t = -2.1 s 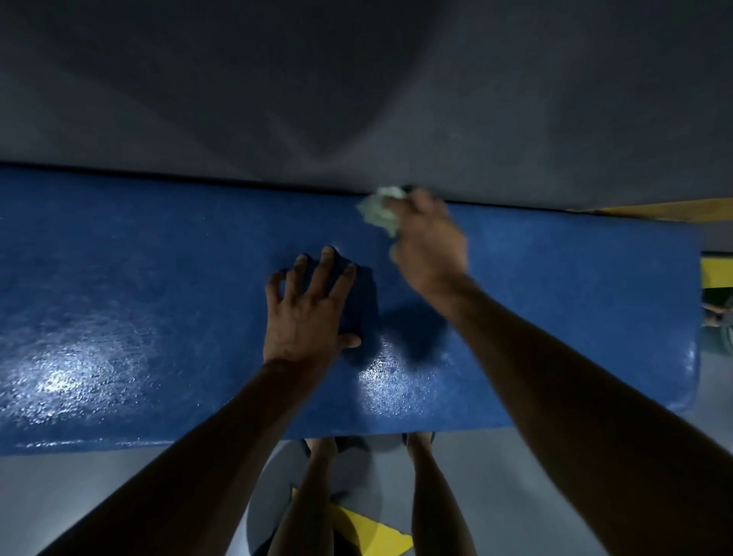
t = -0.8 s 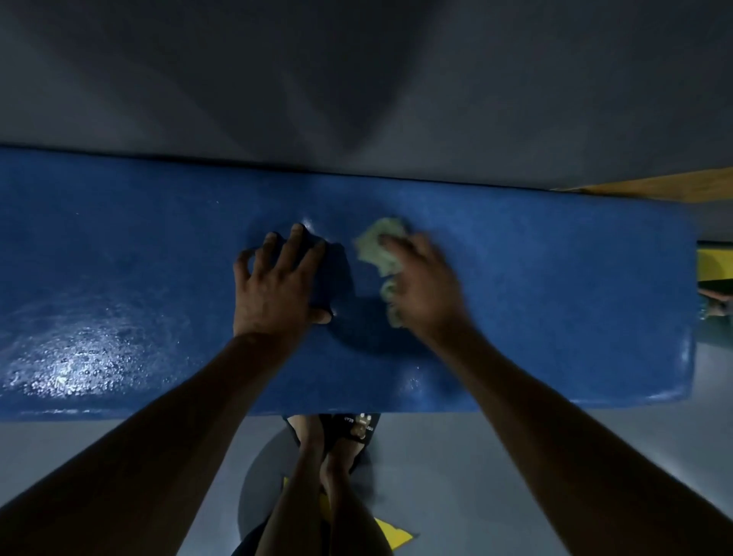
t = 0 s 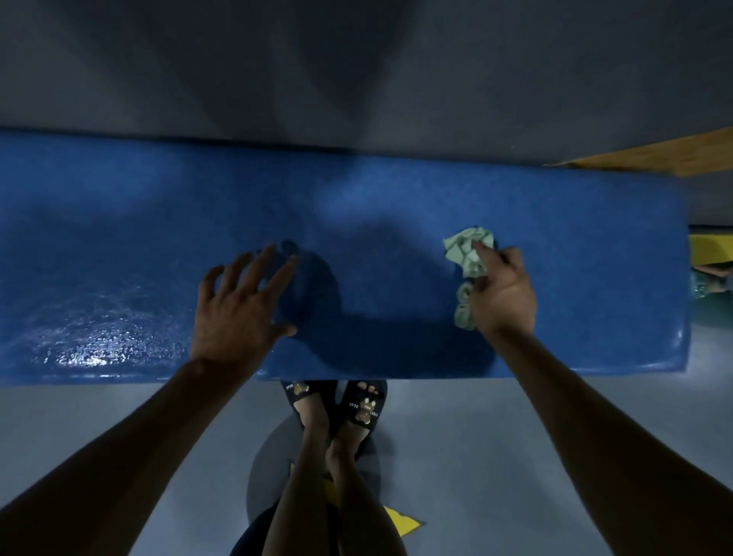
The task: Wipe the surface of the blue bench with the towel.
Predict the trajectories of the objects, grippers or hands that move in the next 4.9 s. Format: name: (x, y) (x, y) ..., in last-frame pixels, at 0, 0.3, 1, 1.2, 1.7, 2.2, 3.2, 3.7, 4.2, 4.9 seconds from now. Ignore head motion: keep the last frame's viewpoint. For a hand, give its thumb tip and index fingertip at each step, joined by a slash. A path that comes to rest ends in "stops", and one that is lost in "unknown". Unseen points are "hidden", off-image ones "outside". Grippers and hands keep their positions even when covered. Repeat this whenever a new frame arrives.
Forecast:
light green towel: (468, 257) (349, 272) (346, 304) (430, 314) (380, 327) (415, 335) (355, 336) (234, 344) (292, 326) (225, 348)
left hand: (289, 334)/(286, 260) (285, 350)/(287, 280) (293, 342)/(292, 273) (291, 342)/(292, 273) (288, 342)/(290, 274) (288, 339)/(289, 274) (182, 372)/(189, 294) (183, 370)/(187, 296) (185, 367)/(186, 292) (117, 354)/(122, 283)
right hand: (481, 281)/(476, 244) (351, 312)/(350, 269) (354, 344)/(350, 298) (442, 324)/(452, 286) (386, 365)/(389, 329) (409, 369)/(422, 337) (363, 352)/(374, 320) (233, 385)/(238, 343) (279, 360)/(293, 323) (217, 382)/(228, 342)

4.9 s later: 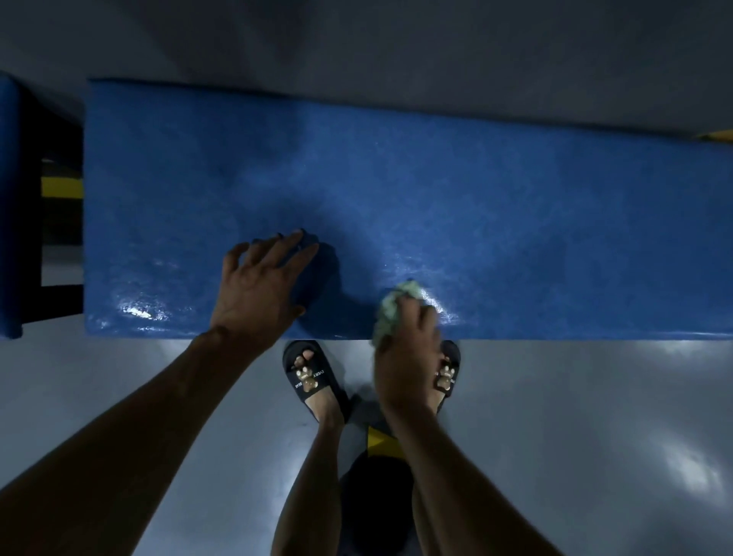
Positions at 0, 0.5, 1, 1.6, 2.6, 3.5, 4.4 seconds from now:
light green towel: (395, 307) (476, 294) (341, 291) (330, 242) (466, 189) (324, 143) (383, 125)
left hand: (301, 310)/(309, 242) (300, 312)/(309, 240) (295, 306)/(306, 239) (296, 312)/(303, 247) (294, 278)/(305, 199) (288, 287)/(301, 207) (286, 290)/(300, 210)
right hand: (389, 338)/(400, 301) (486, 311)/(493, 279) (346, 310)/(348, 276) (338, 272)/(331, 235) (464, 216)/(470, 179) (331, 182)/(323, 134) (401, 139)/(389, 105)

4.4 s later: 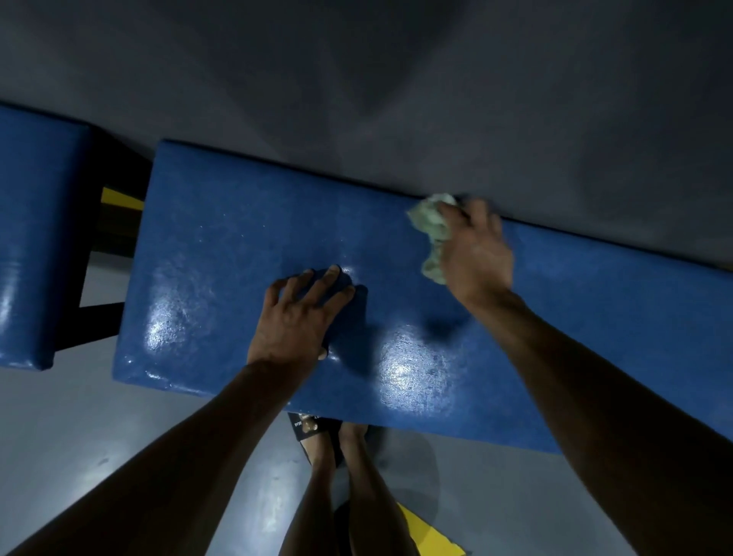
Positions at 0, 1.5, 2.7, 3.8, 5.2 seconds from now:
light green towel: (433, 226) (414, 221) (276, 190) (314, 225) (245, 325)
left hand: (311, 369)/(338, 292) (271, 325)/(295, 256) (220, 305)/(239, 232) (223, 298)/(240, 231) (222, 306)/(238, 241)
right hand: (449, 244)/(442, 208) (430, 244)/(428, 204) (284, 221)/(288, 179) (297, 268)/(318, 220) (255, 375)/(249, 321)

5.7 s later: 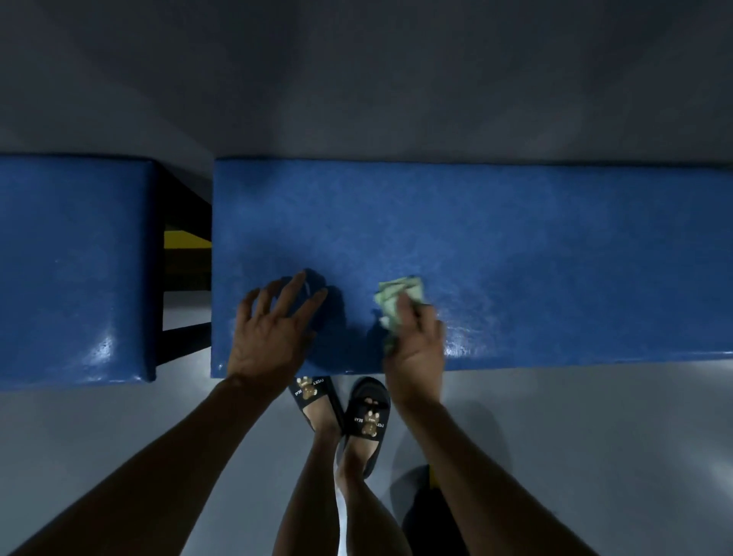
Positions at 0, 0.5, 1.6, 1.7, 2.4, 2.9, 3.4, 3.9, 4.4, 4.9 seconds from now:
light green towel: (397, 300) (481, 319) (272, 329) (295, 330) (381, 300) (287, 302) (244, 262) (251, 225) (301, 184) (370, 169)
left hand: (310, 336)/(316, 290) (271, 351)/(275, 310) (174, 357)/(201, 313) (174, 355)/(201, 311) (202, 335)/(206, 285) (222, 321)/(231, 264) (224, 324)/(234, 272) (223, 323)/(238, 267) (224, 317)/(234, 257) (224, 315)/(232, 255)
right hand: (399, 344)/(400, 296) (492, 352)/(496, 309) (276, 375)/(273, 319) (306, 368)/(307, 317) (379, 329)/(391, 293) (309, 338)/(296, 293) (255, 301)/(250, 260) (258, 261)/(261, 223) (296, 227)/(305, 183) (372, 207)/(375, 168)

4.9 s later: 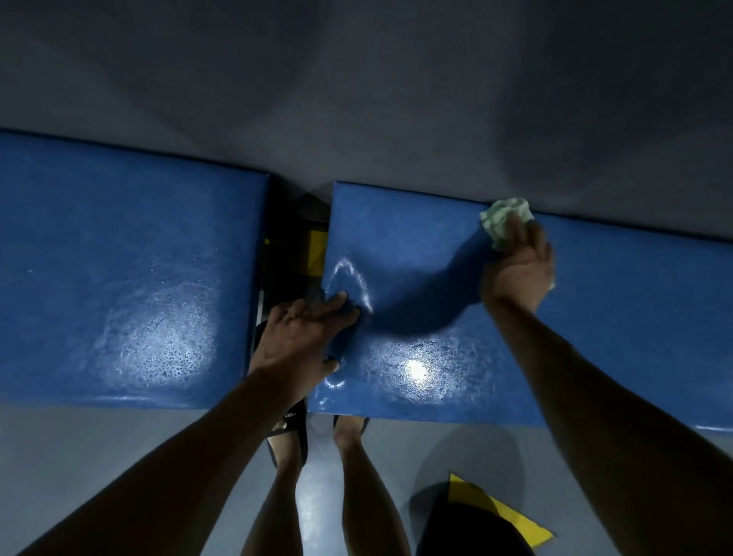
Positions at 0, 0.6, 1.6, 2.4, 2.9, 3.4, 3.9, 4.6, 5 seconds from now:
light green towel: (505, 221) (459, 216) (334, 234) (318, 330) (310, 338) (312, 329) (326, 314) (305, 399) (307, 346)
left hand: (342, 356)/(358, 296) (341, 357)/(356, 298) (340, 358)/(354, 301) (276, 360)/(294, 338) (267, 364)/(288, 346) (269, 376)/(290, 361) (261, 388)/(285, 376) (271, 412)/(287, 410) (244, 396)/(272, 380)
right hand: (501, 261)/(508, 220) (466, 255)/(462, 212) (359, 253)/(325, 231) (345, 333)/(314, 327) (339, 352)/(311, 349) (330, 349)/(310, 342) (355, 331)/(335, 318) (306, 426)/(303, 390) (320, 355)/(313, 347)

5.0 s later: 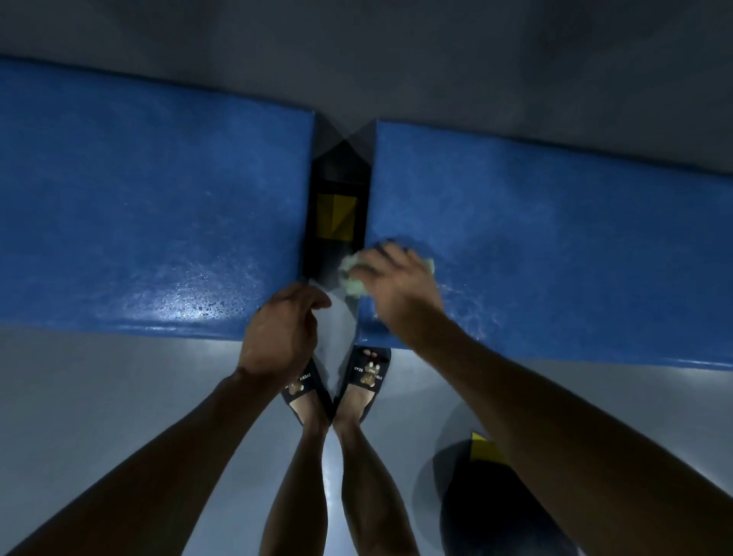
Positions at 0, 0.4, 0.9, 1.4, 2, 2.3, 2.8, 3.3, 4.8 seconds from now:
light green towel: (357, 274) (365, 204) (361, 201) (397, 255) (460, 250) (394, 300) (307, 313) (287, 313) (251, 302)
left hand: (301, 318)/(326, 304) (287, 302)/(313, 287) (311, 278)/(335, 265) (340, 287)/(363, 275) (343, 309)/(363, 302) (311, 325)/(335, 317) (153, 343)/(162, 278) (126, 334)/(119, 253) (123, 325)/(120, 251)
right hand: (372, 280)/(362, 276) (379, 204)/(379, 207) (369, 203)/(366, 207) (426, 288)/(398, 257) (471, 296)/(461, 253) (425, 337)/(406, 296) (324, 340)/(320, 303) (290, 336)/(299, 312) (240, 316)/(262, 284)

